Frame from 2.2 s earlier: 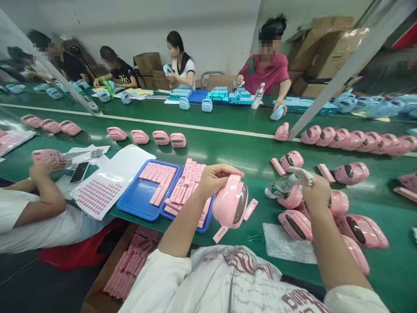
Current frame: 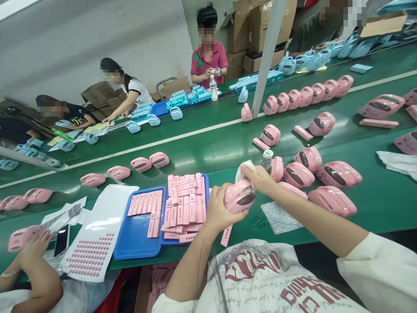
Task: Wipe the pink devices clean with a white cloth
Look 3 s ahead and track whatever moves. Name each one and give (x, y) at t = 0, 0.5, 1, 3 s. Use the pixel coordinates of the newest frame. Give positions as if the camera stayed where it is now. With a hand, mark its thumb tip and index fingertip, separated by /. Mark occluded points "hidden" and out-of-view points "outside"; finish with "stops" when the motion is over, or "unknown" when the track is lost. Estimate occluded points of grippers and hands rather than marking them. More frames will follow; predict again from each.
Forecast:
white cloth: (244, 170) (223, 196) (228, 202) (264, 153)
pink device with handle: (238, 197) (227, 176) (222, 171) (201, 148)
pink device with handle: (159, 160) (159, 160) (159, 160) (182, 162)
left hand: (247, 212)/(232, 186) (219, 181)/(225, 182) (211, 173)/(225, 178) (176, 153)/(176, 155)
right hand: (241, 164)/(245, 180) (227, 208)/(213, 202) (229, 212)/(220, 203) (272, 159)/(265, 150)

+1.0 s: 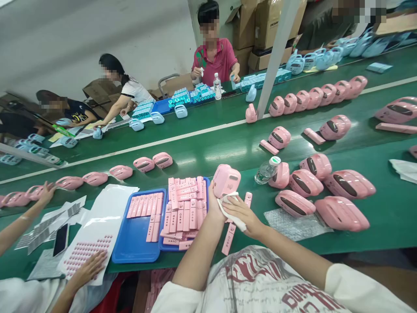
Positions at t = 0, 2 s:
white cloth: (231, 211) (270, 160)
pink device with handle: (226, 182) (203, 151)
pink device with handle: (162, 160) (183, 163)
left hand: (214, 180)/(228, 185) (177, 156)/(177, 158)
right hand: (232, 222)/(222, 212) (279, 167)/(272, 157)

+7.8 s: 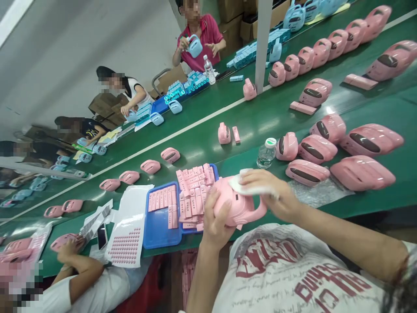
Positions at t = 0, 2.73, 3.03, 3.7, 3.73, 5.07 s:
white cloth: (251, 186) (243, 165) (226, 152) (205, 136) (205, 136) (238, 152)
pink device with handle: (236, 203) (237, 168) (222, 157) (204, 143) (204, 142) (214, 133)
pink device with handle: (170, 155) (170, 155) (170, 155) (170, 155) (170, 155) (223, 151)
flat pink bar with buttons: hidden hidden (241, 189) (201, 149) (201, 149) (207, 141)
left hand: (236, 215)/(231, 203) (237, 196)/(238, 188) (235, 197)/(236, 192) (198, 149)/(197, 148) (195, 149)/(194, 146) (225, 145)/(226, 147)
right hand: (264, 187)/(248, 189) (235, 161)/(238, 164) unknown

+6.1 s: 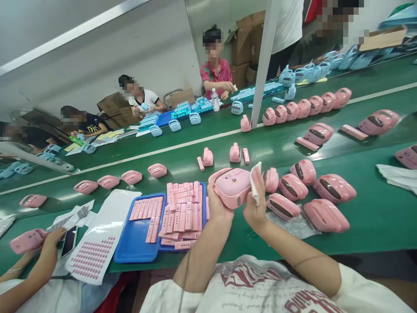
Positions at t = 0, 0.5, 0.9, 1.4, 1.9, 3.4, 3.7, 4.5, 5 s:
white cloth: (255, 182) (259, 182) (256, 184) (234, 202) (244, 184) (245, 205) (244, 194) (243, 212) (244, 212)
pink device with handle: (233, 187) (235, 194) (241, 213) (231, 208) (233, 208) (230, 195) (232, 205) (180, 160) (182, 158)
left hand: (218, 176)/(226, 171) (218, 179)/(227, 179) unknown
right hand: (249, 194)/(252, 172) (257, 187)/(247, 174) (243, 183)/(242, 182) (230, 201)/(229, 200) (239, 183)/(234, 180) (244, 185)/(229, 188) (235, 197)/(232, 198) (239, 208)/(237, 212) (239, 209)/(237, 212)

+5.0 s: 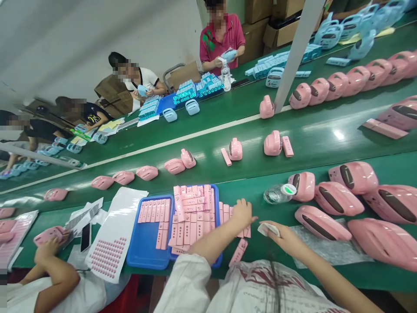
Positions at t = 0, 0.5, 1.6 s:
pink device with handle: (174, 166) (174, 166) (181, 175)
flat pink bar with buttons: hidden (225, 177) (200, 167)
left hand: (256, 213)/(250, 206) (225, 184)/(228, 180) (176, 170)/(177, 172)

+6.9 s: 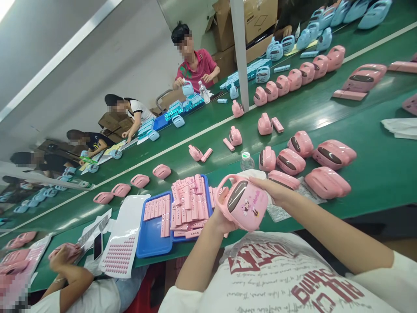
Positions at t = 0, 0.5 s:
left hand: (228, 187)/(255, 196) (219, 191)/(236, 186)

